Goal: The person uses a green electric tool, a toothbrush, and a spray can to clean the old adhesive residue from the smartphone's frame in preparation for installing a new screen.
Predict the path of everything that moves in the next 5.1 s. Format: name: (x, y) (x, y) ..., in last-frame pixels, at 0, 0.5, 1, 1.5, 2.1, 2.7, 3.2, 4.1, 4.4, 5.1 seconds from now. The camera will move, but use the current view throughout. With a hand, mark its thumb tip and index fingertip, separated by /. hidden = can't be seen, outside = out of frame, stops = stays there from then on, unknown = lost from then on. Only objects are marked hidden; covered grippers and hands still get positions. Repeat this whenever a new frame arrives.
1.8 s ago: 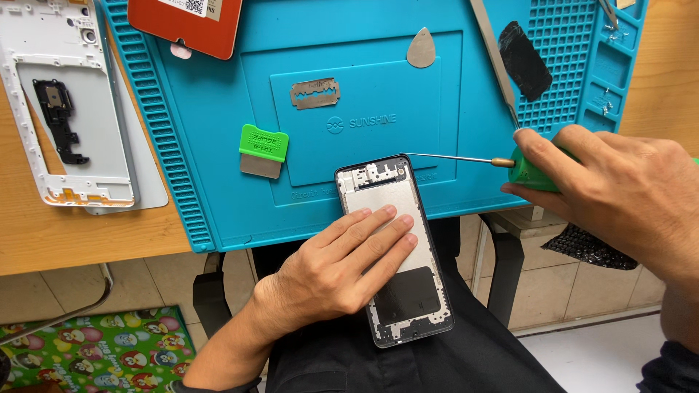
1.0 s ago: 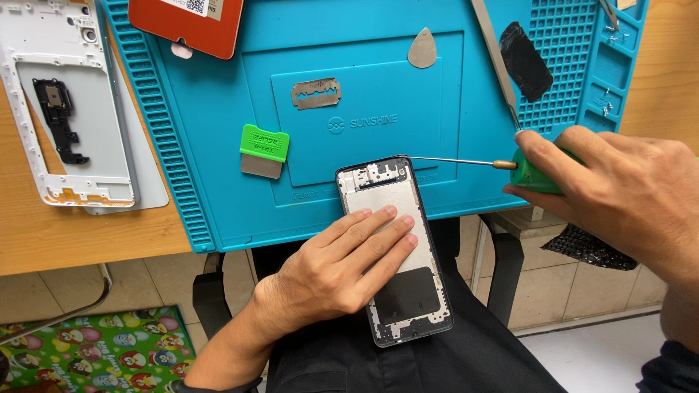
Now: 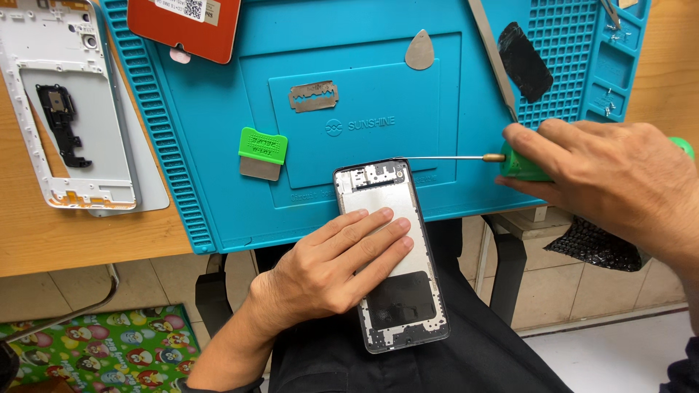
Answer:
green electric glue remover tool: (524, 166) (513, 167) (496, 166) (482, 169) (468, 176) (515, 176) (538, 172) (587, 199) (587, 220) (588, 223)
black and silver smartphone frame: (390, 254) (389, 256) (385, 256) (385, 257) (386, 256) (390, 258) (400, 261) (408, 224) stops
left hand: (396, 256)/(409, 248) (395, 258)/(408, 248) (393, 258)/(405, 249) (395, 261)/(406, 251) (395, 261)/(407, 251) (398, 260)/(409, 252) (409, 257)/(417, 251) (411, 237)/(417, 211) (411, 231)/(420, 211) (413, 231)/(422, 211)
right hand: (511, 189)/(521, 141) (496, 196)/(507, 148) (480, 195)/(494, 149) (467, 194)/(483, 152) (458, 200)/(467, 151) (496, 201)/(513, 155) (517, 197)/(541, 145) (552, 218)/(579, 176) (561, 235)/(582, 200) (562, 239)/(582, 201)

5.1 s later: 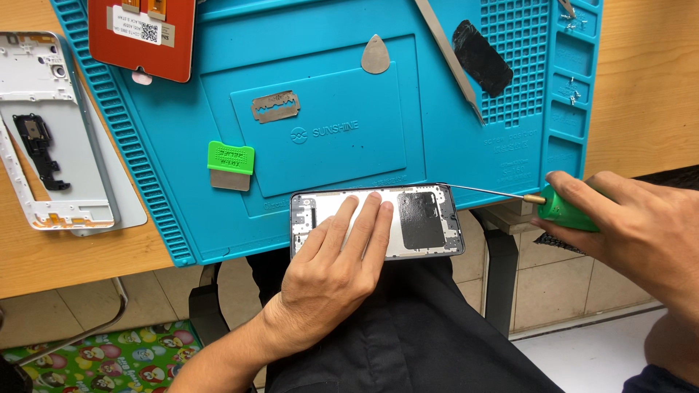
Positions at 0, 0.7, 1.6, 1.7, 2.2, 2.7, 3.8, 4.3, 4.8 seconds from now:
green electric glue remover tool: (566, 211) (520, 199) (497, 195) (494, 195) (476, 192) (456, 193) (439, 198) (439, 198) (454, 196)
left hand: (378, 229)/(387, 209) (378, 229)/(383, 223) (356, 242)/(361, 239) (357, 243)/(361, 238) stops
right hand: (542, 229)/(558, 189) (505, 224)/(517, 178) (485, 230)/(497, 179) (481, 230)/(489, 176) (464, 230)/(476, 179) (444, 231)/(462, 184) (429, 234)/(454, 194) (428, 233)/(457, 195) (442, 232)/(472, 196)

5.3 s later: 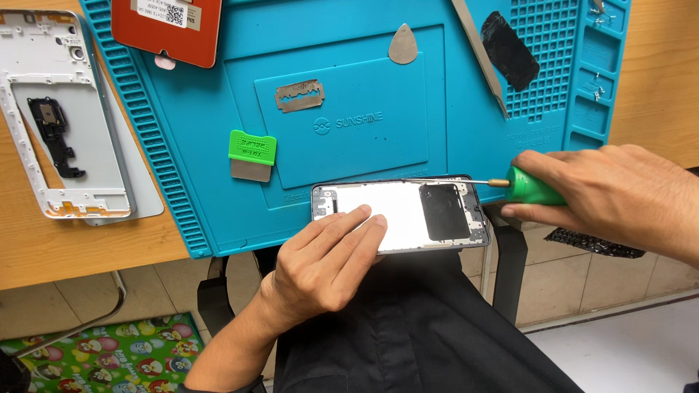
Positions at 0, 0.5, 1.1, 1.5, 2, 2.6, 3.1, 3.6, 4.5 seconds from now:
green electric glue remover tool: (533, 190) (559, 191) (499, 188) (450, 188) (490, 189) (555, 191) (538, 188) (548, 188) (549, 190)
right hand: (514, 226)/(536, 184) (536, 225)/(551, 183) (483, 226)/(517, 187) (440, 225)/(465, 185) (474, 225)/(500, 189) (534, 226)/(552, 185) (522, 223)/(537, 180) (529, 214)/(555, 175) (530, 219)/(554, 178)

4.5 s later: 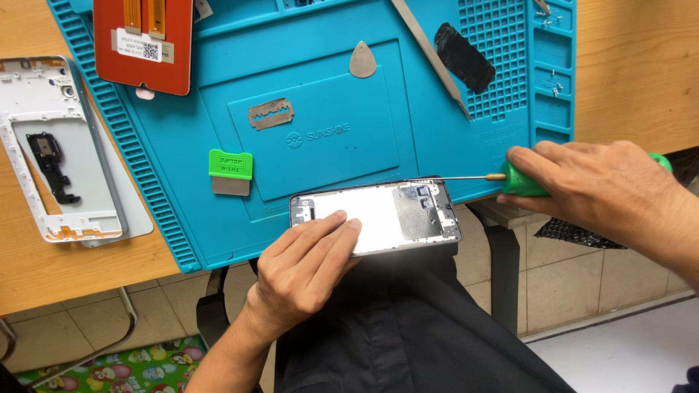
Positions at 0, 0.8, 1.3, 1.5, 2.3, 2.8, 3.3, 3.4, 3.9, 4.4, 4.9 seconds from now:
green electric glue remover tool: (525, 183) (465, 235) (450, 279) (467, 264) outside outside outside outside stops
black and silver smartphone frame: (375, 218) (346, 184) stops
left hand: (363, 253)/(358, 232) (370, 258)/(358, 228) (354, 305)/(340, 306) (255, 303)/(275, 302) (8, 238)/outside (1, 196)/outside outside (3, 249)/outside (358, 223)/(351, 184) (356, 232)/(350, 189) (357, 233)/(350, 189)
right hand: (510, 213)/(529, 171) (450, 273)/(444, 219) (435, 311)/(430, 261) (452, 298)/(445, 255) (373, 190)/(357, 94) outside outside outside (397, 29)/(380, 17) (430, 155)/(428, 149) (436, 159)/(434, 153)

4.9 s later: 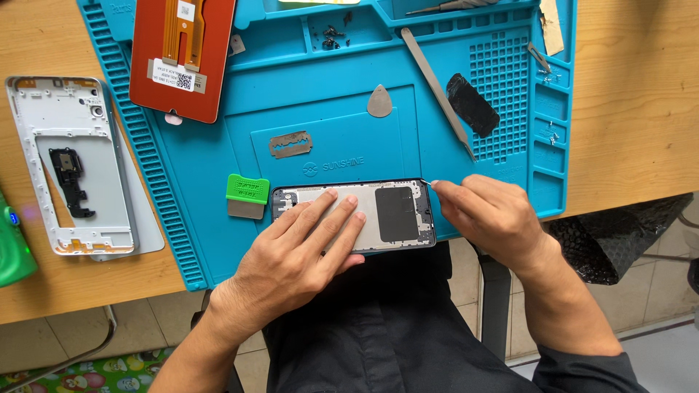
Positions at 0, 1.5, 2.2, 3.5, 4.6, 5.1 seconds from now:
small thin metal scraper: (428, 183) (417, 179) (425, 178) (424, 179) (396, 180) (400, 179)
right hand: (441, 195)/(440, 191) (438, 190)/(428, 185) (441, 193)/(430, 185) (444, 191)/(430, 186) (417, 190)/(407, 183) (416, 191)/(407, 182)

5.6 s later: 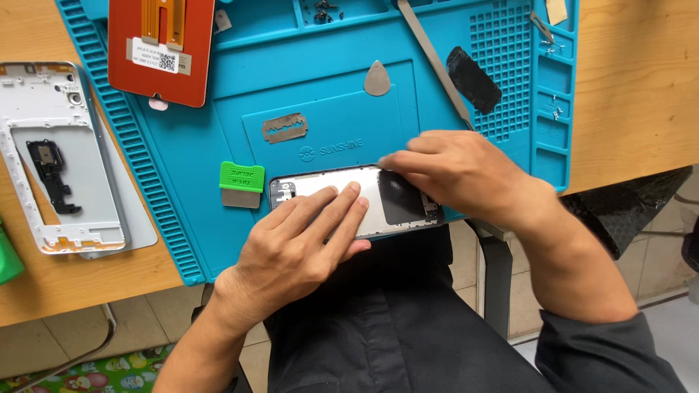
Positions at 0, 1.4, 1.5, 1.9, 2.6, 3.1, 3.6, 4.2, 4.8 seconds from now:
black and silver smartphone frame: (356, 203) (357, 206) (357, 207) (352, 206) (348, 204) stops
small thin metal scraper: hidden (389, 169) hidden hidden hidden hidden (311, 176) (299, 177) hidden
left hand: (374, 249)/(364, 205) (373, 251)/(358, 221) (373, 252)/(357, 220) (373, 250)/(352, 219) (368, 247)/(341, 225) (319, 232)/(329, 226) (305, 229)/(318, 221) stops
right hand: (402, 175)/(393, 168) (401, 178)/(394, 172) (377, 179)/(374, 177) (362, 184)/(363, 180) (349, 182)/(346, 188) (339, 177)/(330, 185) (327, 185)/(334, 186) (318, 179)/(321, 186) (306, 173)/(306, 185)

